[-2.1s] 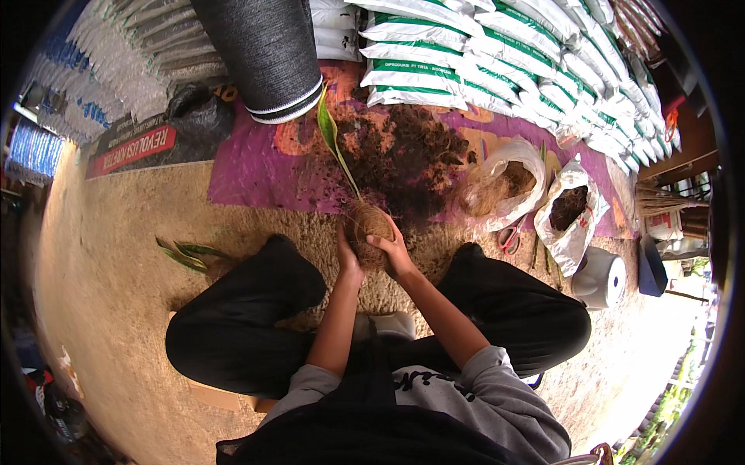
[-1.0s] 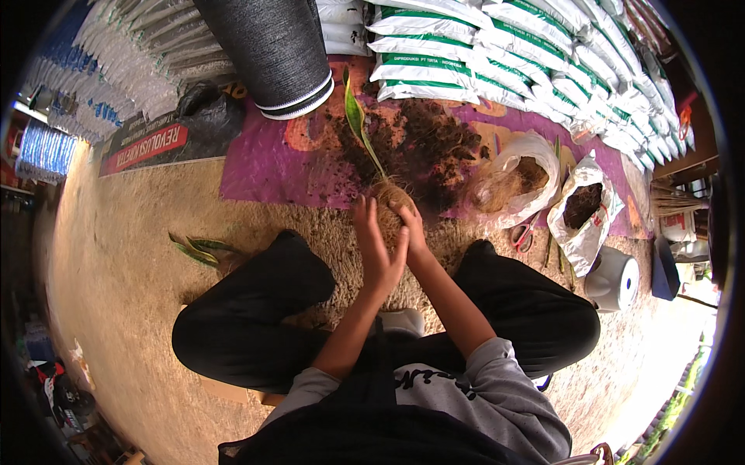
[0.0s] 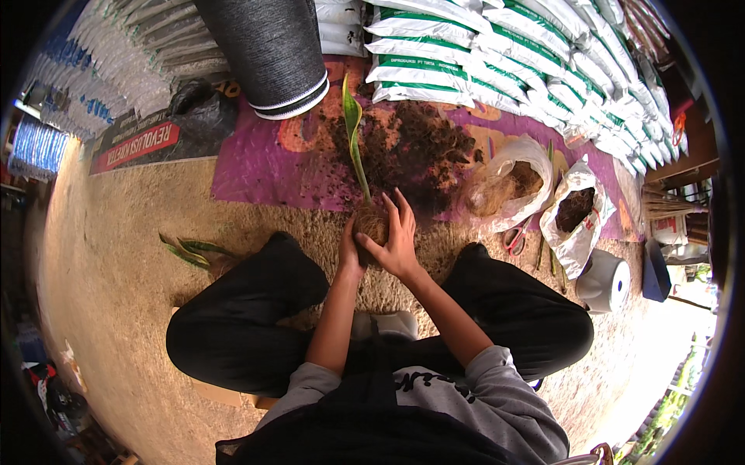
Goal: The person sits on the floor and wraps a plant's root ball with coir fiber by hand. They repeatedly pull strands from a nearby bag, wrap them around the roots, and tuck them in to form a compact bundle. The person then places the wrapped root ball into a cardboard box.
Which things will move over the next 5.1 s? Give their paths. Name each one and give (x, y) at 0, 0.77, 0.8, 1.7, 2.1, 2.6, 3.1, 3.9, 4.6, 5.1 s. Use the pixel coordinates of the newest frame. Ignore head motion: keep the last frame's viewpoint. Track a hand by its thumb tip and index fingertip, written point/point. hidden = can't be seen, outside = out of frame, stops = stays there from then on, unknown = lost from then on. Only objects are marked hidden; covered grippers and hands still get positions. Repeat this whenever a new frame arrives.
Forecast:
snake plant with coir-wrapped root ball: (371, 221) (375, 221) (375, 221) (382, 222) (375, 222) (375, 222) (388, 218) (374, 221) (378, 223) (380, 221)
handful of brown coir fiber: hidden hidden hidden hidden hidden hidden hidden hidden (515, 194) (535, 178)
left hand: (350, 215)/(369, 210) (351, 217)/(365, 211) (351, 217)/(364, 212) (378, 217)/(370, 206) (354, 213)/(368, 213) (358, 209)/(375, 204) (368, 209)/(387, 202) (355, 206)/(372, 197) stops
right hand: (361, 237)/(381, 200) (372, 231)/(376, 205) (373, 232)/(376, 205) (376, 229)/(381, 206) (371, 228)/(380, 208) (419, 197)/(424, 186) (390, 228)/(397, 216) (418, 213)/(444, 180) (522, 204)/(511, 195) (546, 175)/(545, 167)

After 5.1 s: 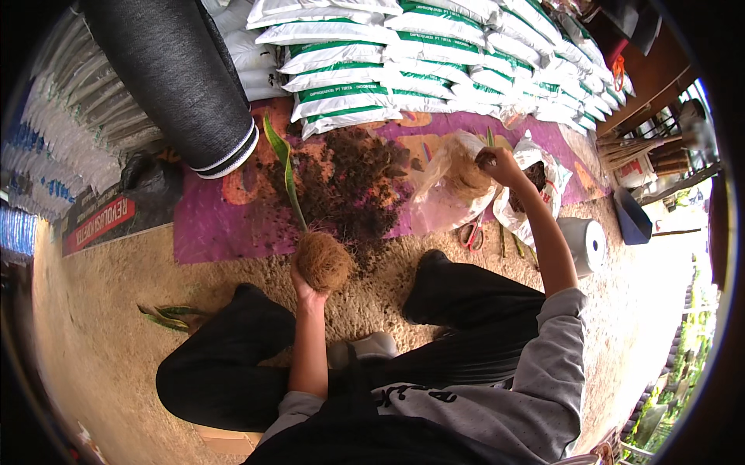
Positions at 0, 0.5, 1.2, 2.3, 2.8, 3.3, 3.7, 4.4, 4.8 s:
snake plant with coir-wrapped root ball: (321, 257) (326, 254) (312, 245) (313, 249) (317, 256) (313, 250) (309, 238) (302, 246) (307, 250)
handful of brown coir fiber: (468, 172) (389, 165) (310, 251) (311, 259) (316, 262) (311, 260) (307, 242) (304, 250) (309, 256)
left hand: (295, 249)/(311, 237) (299, 246)/(318, 235) (305, 247)/(320, 231) (313, 243)/(331, 228) (307, 254)/(319, 238) (297, 253)/(306, 240) (282, 273)/(272, 256) (280, 247)/(295, 240) (293, 246)/(307, 238)
right hand: (479, 166)/(476, 158) (423, 164)/(406, 154) (330, 252)/(324, 233) (318, 258)/(307, 216) (320, 285)/(321, 229) (315, 271)/(318, 229) (306, 261)/(319, 221) (301, 276)/(312, 225) (320, 280)/(325, 228)

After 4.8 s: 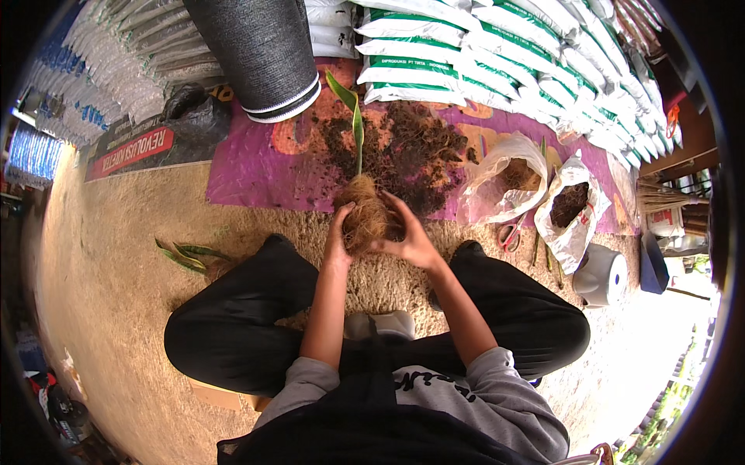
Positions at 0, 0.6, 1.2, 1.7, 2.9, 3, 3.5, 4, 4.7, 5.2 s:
snake plant with coir-wrapped root ball: (362, 209) (366, 207) (367, 199) (364, 203) (357, 209) (357, 214) (359, 215) (360, 225) (363, 226) (373, 220)
left hand: (347, 203)/(361, 199) (342, 202)/(359, 197) (358, 209)/(373, 202) (349, 209)/(362, 204) (325, 217)/(351, 207) (323, 216)/(351, 207) (335, 215)/(358, 206) (340, 215)/(357, 209) (331, 217)/(347, 210) (365, 220)/(358, 198)
right hand: (373, 242)/(387, 191) (403, 223)/(412, 197) (374, 229)/(400, 202) (365, 217)/(365, 204) (354, 223)/(361, 206) (356, 230)/(361, 213) (357, 238)/(385, 197) (351, 242)/(361, 199) (361, 234)/(368, 209) (361, 230)/(374, 204)

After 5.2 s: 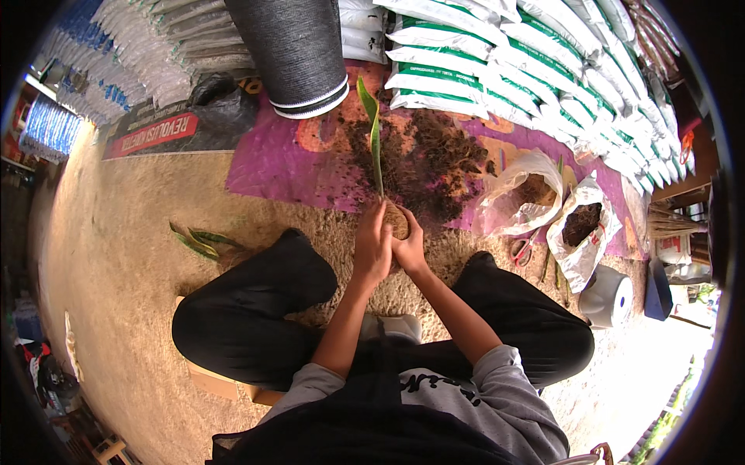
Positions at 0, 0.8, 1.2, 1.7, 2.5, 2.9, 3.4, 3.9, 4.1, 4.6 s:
snake plant with coir-wrapped root ball: (392, 222) (383, 224) (385, 219) (400, 209) (405, 209) (400, 204) (387, 202) (383, 223) (376, 222) (376, 222)
left hand: (386, 220)/(380, 199) (368, 215)/(383, 212) (363, 205)/(386, 195) (369, 202)/(396, 192) (374, 205)/(396, 194) (375, 203)/(378, 202) (358, 208)/(382, 210) (358, 215)/(377, 212) (360, 214)/(376, 206) (352, 212)/(368, 210)
right hand: (380, 230)/(394, 207) (373, 237)/(391, 205) (400, 234)/(413, 187) (382, 259)/(435, 216) (397, 218)/(412, 202) (412, 204)/(404, 202) (394, 206)/(390, 199) (380, 238)/(399, 217) (374, 243)/(396, 203) (372, 224)/(376, 200)

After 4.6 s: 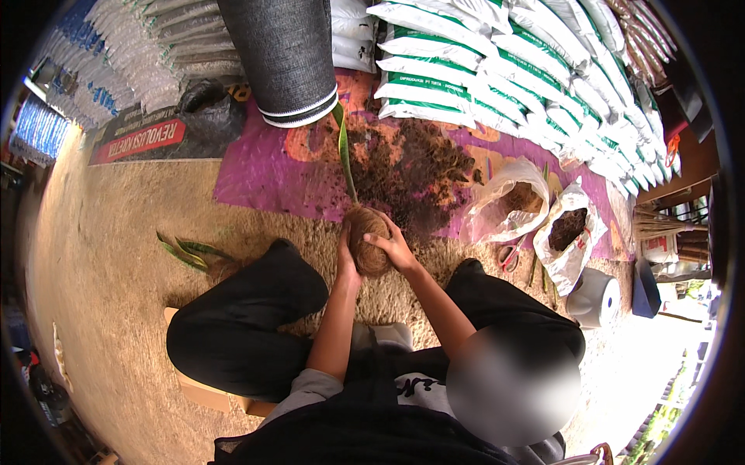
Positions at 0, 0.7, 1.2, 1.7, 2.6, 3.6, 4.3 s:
snake plant with coir-wrapped root ball: (368, 232) (370, 229) (373, 236) (373, 238) (387, 243) (380, 230) (376, 234)
left hand: (344, 223)/(359, 220) (343, 220)/(339, 203) (353, 220)/(355, 213) (354, 222)/(366, 221) (372, 221)/(385, 219) (353, 219)/(358, 218) (352, 224)/(371, 216)
right hand: (365, 235)/(368, 211) (367, 234)/(371, 212) (365, 244)/(370, 218) (364, 242)/(373, 212) (428, 242)/(420, 238) (392, 221)/(377, 224) (381, 233)/(388, 227)

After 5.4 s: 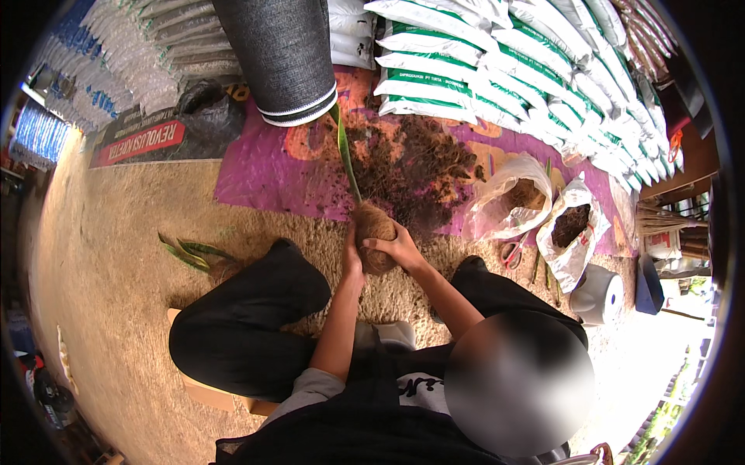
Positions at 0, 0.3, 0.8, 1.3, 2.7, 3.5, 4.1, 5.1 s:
snake plant with coir-wrapped root ball: (374, 230) (370, 230) (360, 215) (359, 220) (351, 138) stops
left hand: (348, 223)/(360, 220) (338, 222)/(348, 219) (306, 225)/(312, 220) (305, 229)/(306, 229) (125, 321)/(114, 285) (296, 360)/(301, 366) (251, 350)/(260, 352) (286, 359)/(295, 361)
right hand: (366, 241)/(373, 219) (369, 237)/(371, 219) (353, 221)/(364, 204) (350, 231)/(371, 212) (288, 195)/(283, 182) (244, 231)/(243, 226) (251, 236)/(246, 225) (240, 237)/(239, 226)

